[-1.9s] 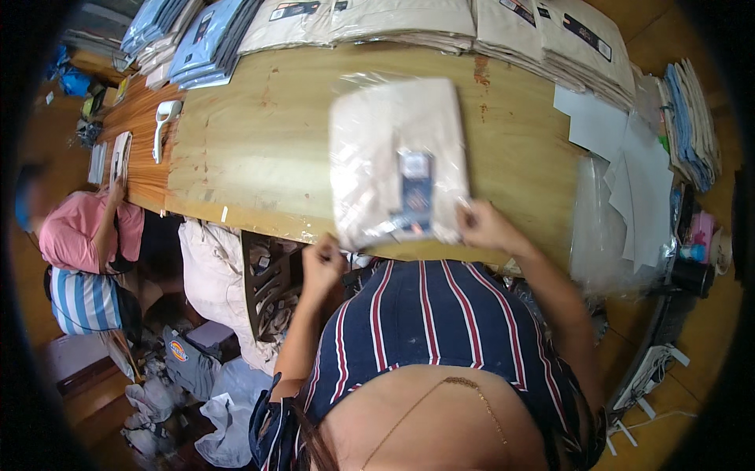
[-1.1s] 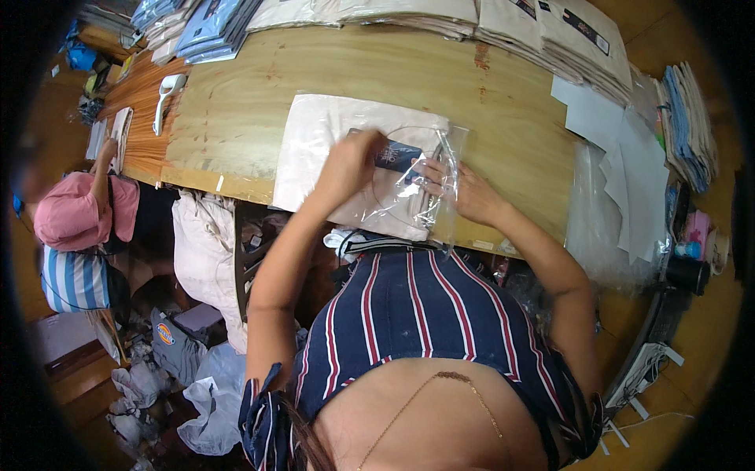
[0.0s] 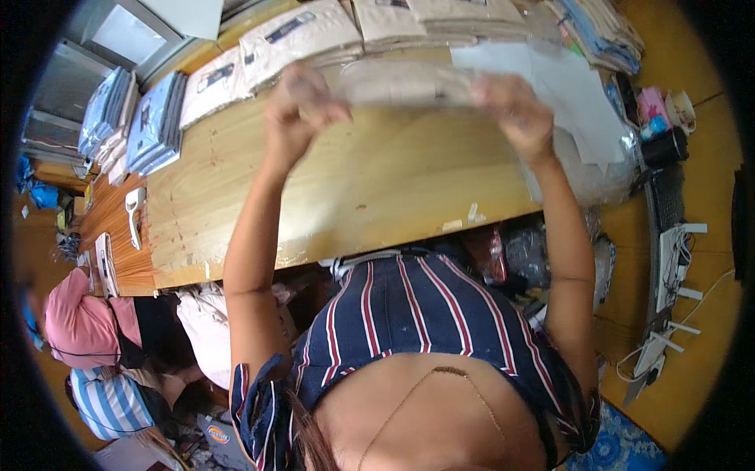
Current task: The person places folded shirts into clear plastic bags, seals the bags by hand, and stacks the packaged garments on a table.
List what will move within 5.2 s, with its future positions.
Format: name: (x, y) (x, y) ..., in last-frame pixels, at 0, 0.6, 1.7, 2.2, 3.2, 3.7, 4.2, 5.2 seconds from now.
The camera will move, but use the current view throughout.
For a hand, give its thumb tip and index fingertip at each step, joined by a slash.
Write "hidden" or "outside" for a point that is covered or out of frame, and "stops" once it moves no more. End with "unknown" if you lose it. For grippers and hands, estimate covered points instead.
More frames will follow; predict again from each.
cream folded shirt in clear plastic bag: (410, 86) (408, 140) (408, 134) (404, 129) (396, 123) (397, 116) (397, 109) (419, 175)
left hand: (344, 120)/(335, 106) (356, 191)/(351, 189) (354, 150)/(350, 154) (353, 145)/(350, 150) (354, 134)/(346, 141) (392, 151)/(380, 121) (367, 175)/(361, 153) (419, 138)/(409, 112)
right hand: (490, 112)/(480, 99) (477, 183)/(476, 182) (431, 157)/(436, 155) (425, 114)/(431, 114) (456, 114)/(464, 110) (441, 131)/(448, 108) (456, 165)/(453, 136) (430, 126)/(442, 103)

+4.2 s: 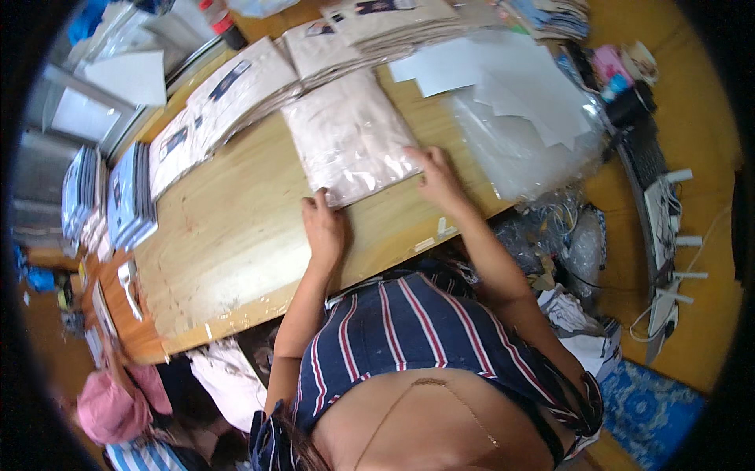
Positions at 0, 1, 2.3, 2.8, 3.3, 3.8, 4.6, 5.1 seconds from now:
cream folded shirt in clear plastic bag: (352, 137) (386, 198) (378, 196) (412, 187) (548, 106) (556, 94) (556, 94) hidden
cream folded shirt with navy tag, bagged: hidden hidden hidden outside outside outside outside (562, 101)
left hand: (334, 211)/(323, 191) (375, 164)/(360, 140) (362, 167)/(349, 141) (346, 127)/(313, 107) (392, 127)/(384, 113) outside outside (536, 116)/(522, 111)
right hand: (420, 180)/(410, 152) (384, 149)/(391, 122) (376, 149)/(385, 126) (439, 154)/(422, 120) (576, 149)/(587, 145) (582, 40)/(581, 36) outside/(571, 3) (582, 140)/(588, 135)

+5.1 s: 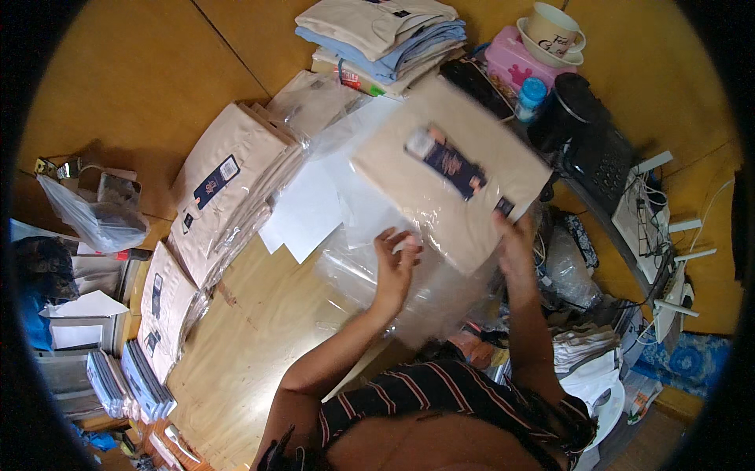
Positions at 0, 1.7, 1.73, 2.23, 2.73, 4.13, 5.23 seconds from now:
cream folded shirt with navy tag: (375, 21) (360, 14) (363, 15) (289, 208) (304, 361) stops
empty clear plastic bag: hidden hidden hidden hidden hidden (250, 346) (274, 365)
left hand: (412, 235)/(399, 225) (339, 35)/(342, 38) (339, 37)/(339, 40) (245, 272)/(236, 266) (326, 415)/(317, 414) (259, 373)/(249, 362) (228, 427)/(234, 423)
right hand: (495, 212)/(506, 190) (455, 4)/(422, 23) (454, 4)/(426, 20) (392, 208)/(376, 187) (311, 168)/(311, 142) (328, 338)/(332, 325) (324, 380)/(307, 372)

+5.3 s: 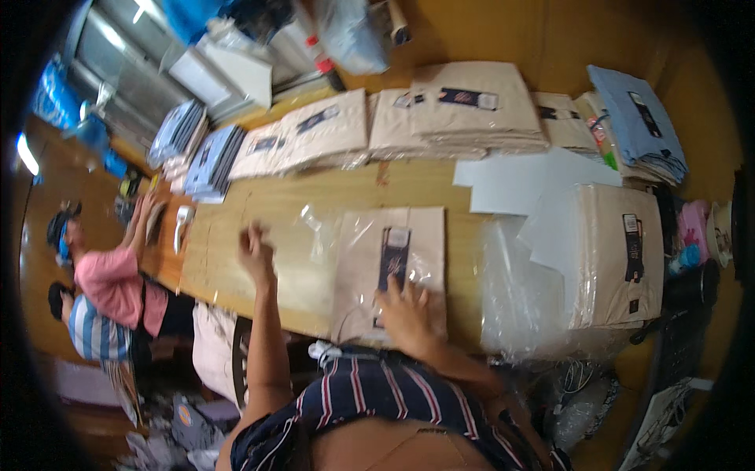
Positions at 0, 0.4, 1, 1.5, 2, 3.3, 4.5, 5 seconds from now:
empty clear plastic bag: (354, 259) (261, 237) (286, 158) (293, 169) (276, 147) (280, 175) (348, 240) (352, 251)
left hand: (254, 227)/(260, 230) (237, 165)/(238, 165) (293, 225)/(269, 201) (223, 211)/(223, 209) (199, 211)/(195, 207) (257, 224)/(270, 201) (313, 278)/(299, 254) (371, 192)/(372, 180)
right hand: (384, 306)/(379, 284) (300, 215)/(304, 167) (302, 107)/(309, 105) (353, 174)/(342, 123) (299, 175)/(329, 119) (344, 114)/(356, 94) (412, 249)/(408, 245) (450, 255)/(452, 254)

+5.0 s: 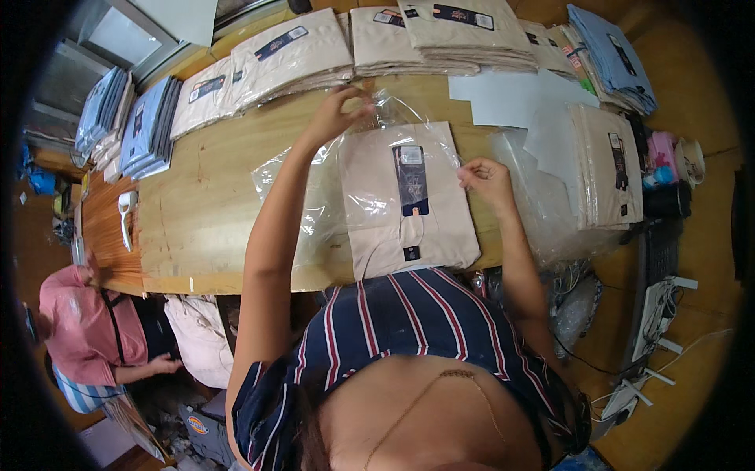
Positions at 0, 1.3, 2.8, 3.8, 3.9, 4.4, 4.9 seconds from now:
empty clear plastic bag: (354, 183) (387, 56) (234, 57) (136, 162) (140, 161) (145, 159) (155, 159)
left hand: (371, 112)/(367, 99) outside (120, 68)/(108, 30) unknown
right hand: (462, 173)/(464, 172) (514, 27)/outside outside unknown

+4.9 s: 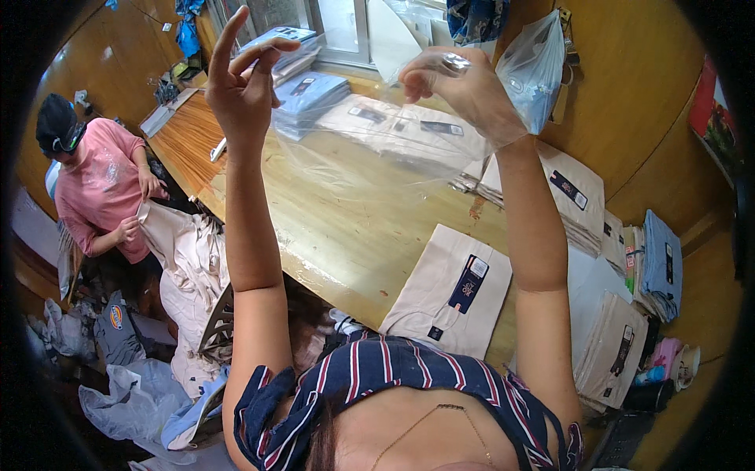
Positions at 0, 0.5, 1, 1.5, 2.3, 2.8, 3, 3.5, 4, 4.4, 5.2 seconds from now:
empty clear plastic bag: (377, 135) (332, 137) (329, 147) (338, 222) (450, 372) outside outside outside (548, 454) hidden hidden
clear bag stuffed with plastic scraps: hidden hidden hidden hidden (527, 468) (527, 468) (525, 467) (548, 453) (559, 437) (548, 413) (528, 426)
left hand: (264, 48)/(233, 15) (214, 54)/(175, 27) (201, 67)/(161, 44) (316, 162)/(287, 107) (429, 377)/(459, 353) (532, 453)/(536, 458) outside (560, 459)/(561, 456) (555, 418)/(558, 416) (543, 398)/(556, 395) (522, 430)/(509, 415)
right hand: (415, 73)/(408, 75) (496, 52)/(488, 54) (540, 57)/(531, 61) (346, 199)/(344, 163) (413, 396)/(445, 390) outside outside outside (543, 445)/(556, 449) (544, 407)/(548, 402) (520, 430)/(530, 427)

